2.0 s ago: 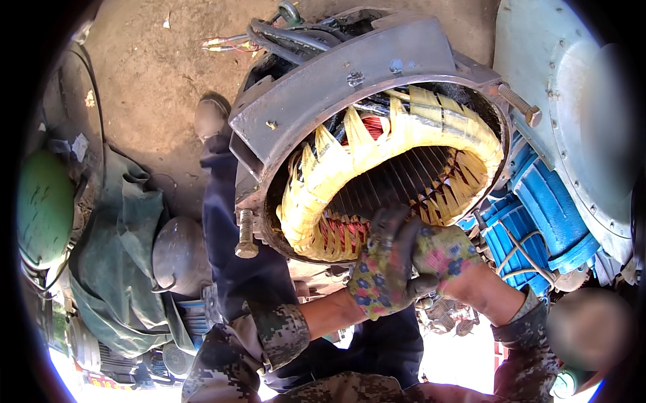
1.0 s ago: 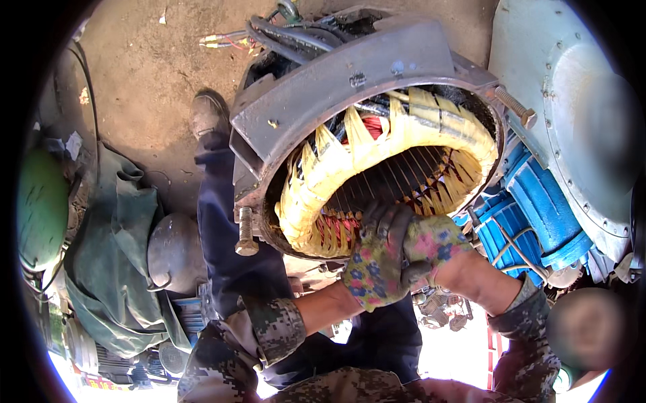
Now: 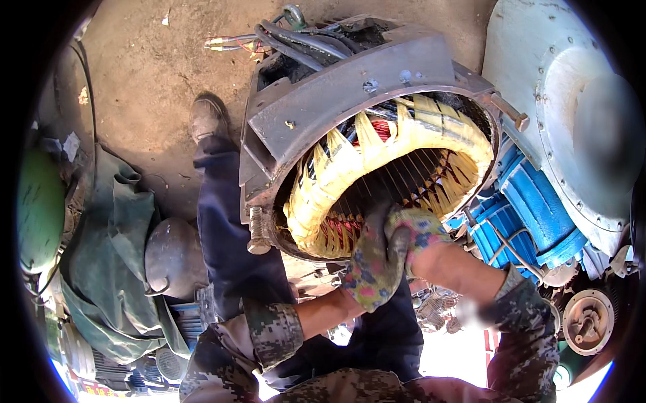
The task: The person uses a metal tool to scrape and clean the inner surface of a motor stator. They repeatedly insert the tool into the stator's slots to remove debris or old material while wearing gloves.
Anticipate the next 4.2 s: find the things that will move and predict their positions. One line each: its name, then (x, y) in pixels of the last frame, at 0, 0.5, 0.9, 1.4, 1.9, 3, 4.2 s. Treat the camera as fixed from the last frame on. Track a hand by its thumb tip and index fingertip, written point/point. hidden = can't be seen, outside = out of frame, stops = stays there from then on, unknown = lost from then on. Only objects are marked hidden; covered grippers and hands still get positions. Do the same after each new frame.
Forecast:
left hand: (412, 234)/(396, 205) (411, 256)/(395, 213) (396, 311)/(403, 284) (394, 308)/(395, 299) (399, 293)/(391, 287) (407, 298)/(394, 294) (403, 288)/(388, 288)
right hand: (407, 270)/(400, 258) (410, 266)/(400, 257) (383, 229)/(381, 226) (381, 231)/(384, 224) (375, 224)/(384, 222) (352, 171)/(352, 174) (345, 190)/(348, 190)

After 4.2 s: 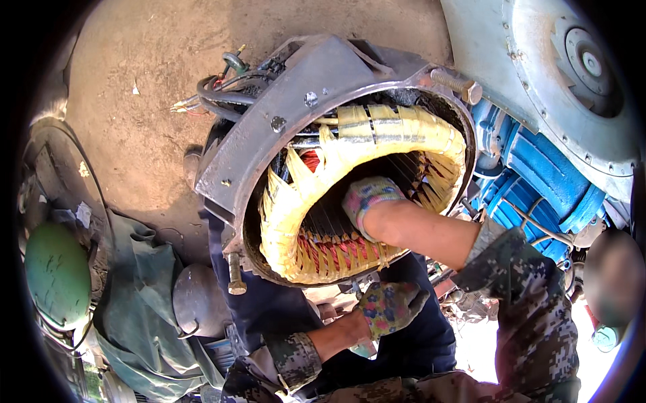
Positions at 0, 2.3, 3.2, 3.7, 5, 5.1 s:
left hand: (424, 297)/(409, 299) (352, 276)/(329, 268) (367, 275)/(342, 275) stops
right hand: (349, 207)/(354, 206) (351, 197)/(346, 193) (340, 185)/(342, 187) (335, 180)/(336, 181) (364, 219)/(360, 217) (363, 222)/(359, 220)

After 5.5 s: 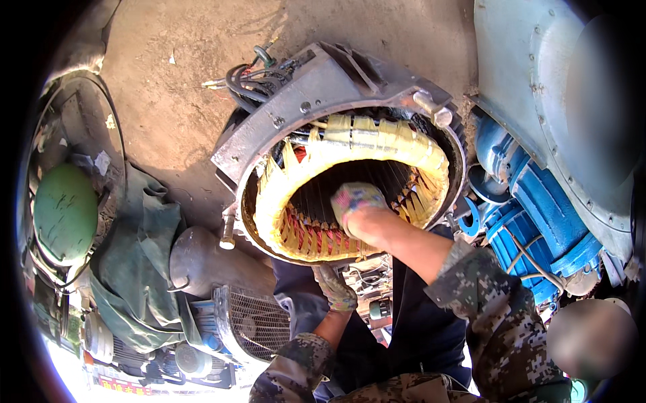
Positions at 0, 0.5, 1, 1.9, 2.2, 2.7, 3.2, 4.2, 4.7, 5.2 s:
left hand: (336, 271)/(315, 258) (343, 270)/(323, 262) (337, 273)/(318, 261) (336, 281)/(328, 266) (333, 279)/(319, 263) (334, 276)/(325, 262) (337, 281)/(323, 265) (327, 269)/(328, 255) (336, 271)/(327, 256) (329, 274)/(316, 257)
right hand: (342, 213)/(345, 219) (330, 181)/(331, 184) (331, 200)/(332, 203) (319, 179)/(318, 175) (316, 170)/(312, 165) (325, 200)/(324, 202) (313, 184)/(314, 182) (348, 238)/(353, 237) (354, 237)/(354, 235) (334, 200)/(334, 199)

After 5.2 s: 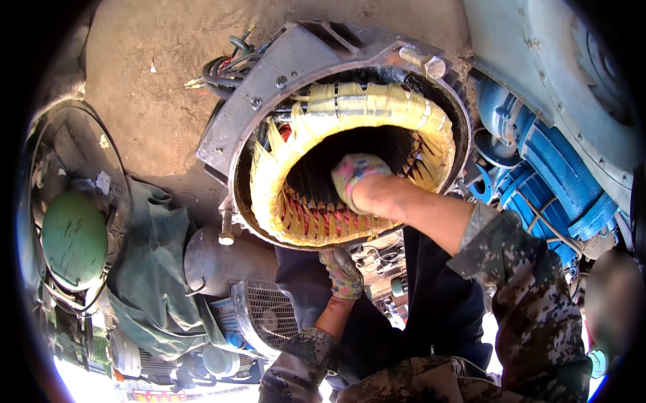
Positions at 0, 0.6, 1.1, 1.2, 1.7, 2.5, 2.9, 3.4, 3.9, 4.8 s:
flat metal scraper blade: hidden (358, 193) (351, 203) (359, 210) (357, 210) (378, 310) (371, 339) (457, 340) (472, 377) (407, 225)
left hand: (348, 256)/(333, 239) (347, 247)/(335, 232) (359, 258)/(342, 250) (361, 256)/(345, 250) (360, 261)/(350, 255) (363, 314)/(357, 298) (351, 344)/(348, 341) (252, 309)/(260, 298) (133, 226)/(139, 222) (146, 225)/(150, 214)
right hand: (346, 178)/(346, 177) (384, 209)/(381, 201) (394, 226)/(377, 200) (396, 226)/(379, 201) (389, 226)/(380, 205) (395, 331)/(384, 311) (395, 343)/(375, 326) (450, 367)/(437, 346) (457, 397)/(464, 378) (421, 254)/(416, 233)

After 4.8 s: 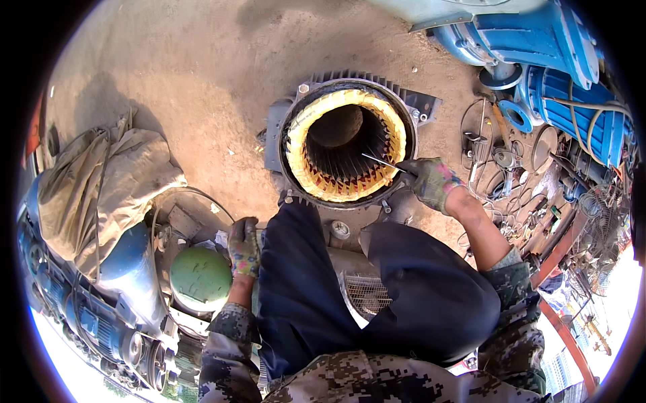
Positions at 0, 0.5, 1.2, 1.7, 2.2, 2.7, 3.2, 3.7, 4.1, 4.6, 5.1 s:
left hand: (249, 223)/(251, 222) (266, 180)/(260, 179) (259, 188)/(258, 173) (240, 189)/(246, 176) (236, 186)/(249, 171) (237, 185)/(248, 172) (239, 184)/(251, 169) (249, 175)/(249, 168) (235, 178)/(245, 165) (229, 182)/(241, 166) (236, 184)/(245, 172)
right hand: (406, 176)/(400, 167) (383, 184)/(381, 183) (381, 192)/(388, 190) (376, 185)/(384, 184) (374, 180)/(378, 182) (357, 169)/(363, 171) (350, 161)/(353, 160) (354, 159)/(355, 158) (370, 166)/(372, 167) (384, 190)/(388, 190) (385, 185)/(392, 185)

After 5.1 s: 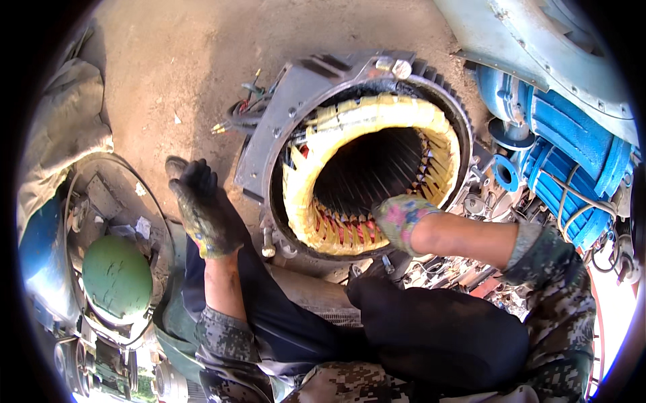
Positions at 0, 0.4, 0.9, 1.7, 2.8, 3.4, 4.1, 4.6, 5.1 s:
flat metal scraper blade: hidden hidden (367, 212) (367, 217) (365, 214) (370, 220) (363, 212) (404, 163) (479, 151)
left hand: (176, 184)/(192, 162) (181, 175)/(204, 154) (173, 182)/(194, 160) (174, 179)/(195, 157) (178, 179)/(197, 157) (179, 175)/(199, 154) (175, 180)/(194, 158) (180, 203)/(177, 174) (368, 200)/(345, 197)
right hand: (384, 227)/(390, 228) (378, 226)/(382, 224) (391, 225)/(397, 228) (396, 240)/(394, 234) (405, 241)/(402, 233) (413, 243)/(399, 218) (384, 230)/(383, 228) (436, 194)/(422, 174) (486, 197)/(470, 177)

